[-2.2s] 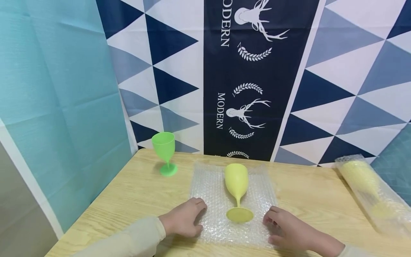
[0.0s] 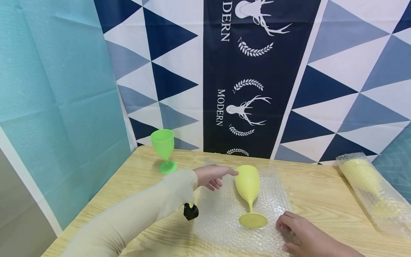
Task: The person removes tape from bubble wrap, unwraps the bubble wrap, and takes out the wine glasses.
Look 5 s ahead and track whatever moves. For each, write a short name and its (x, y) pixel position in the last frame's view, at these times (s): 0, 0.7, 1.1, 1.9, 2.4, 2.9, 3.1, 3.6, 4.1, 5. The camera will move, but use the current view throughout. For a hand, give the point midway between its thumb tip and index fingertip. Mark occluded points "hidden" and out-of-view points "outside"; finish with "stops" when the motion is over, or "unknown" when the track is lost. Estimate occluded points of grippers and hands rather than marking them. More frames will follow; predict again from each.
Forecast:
yellow plastic wine glass: (249, 191) (249, 191) (249, 191) (253, 189) (253, 190) (256, 191) (254, 193) (247, 195) (244, 200) (246, 205)
left hand: (239, 175) (245, 166) (250, 167) (263, 169) (263, 168) (262, 169) (260, 169) (257, 167) (258, 167) (254, 171)

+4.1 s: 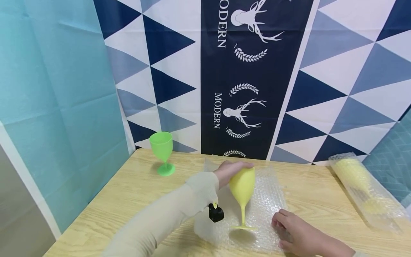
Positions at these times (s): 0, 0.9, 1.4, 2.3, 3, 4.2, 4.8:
yellow plastic wine glass: (242, 194) (244, 201) (243, 200) (244, 202) (249, 206) (219, 176) (200, 150)
left hand: (255, 168) (251, 172) (251, 171) (255, 172) (263, 180) (227, 153) (208, 137)
right hand: (281, 237) (277, 238) (277, 238) (274, 236) stops

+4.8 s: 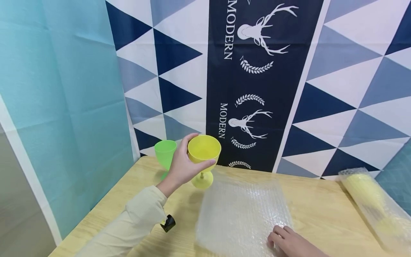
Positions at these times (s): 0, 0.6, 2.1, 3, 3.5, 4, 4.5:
yellow plastic wine glass: (204, 160) (196, 162) stops
left hand: (213, 147) (204, 150) (200, 147) (208, 174) (216, 172) (235, 183) (235, 216)

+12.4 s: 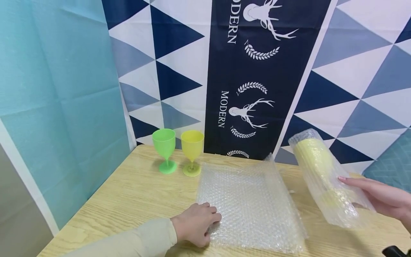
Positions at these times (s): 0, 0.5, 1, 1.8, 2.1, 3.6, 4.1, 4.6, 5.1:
bubble-wrapped yellow wine glass: hidden hidden (255, 186) (247, 198) (244, 202) (241, 204) stops
left hand: (217, 232) (216, 232) (217, 231) (217, 231) (221, 218) (239, 202) stops

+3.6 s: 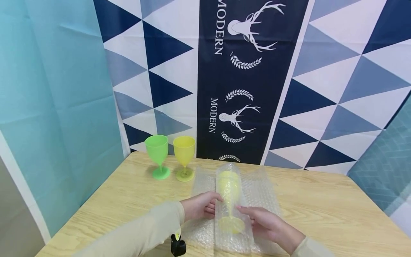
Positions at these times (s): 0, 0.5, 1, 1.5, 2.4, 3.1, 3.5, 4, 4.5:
right hand: (241, 210) (247, 188) (233, 176) (228, 174) (234, 173) (239, 172) (238, 174) (239, 174) (248, 177)

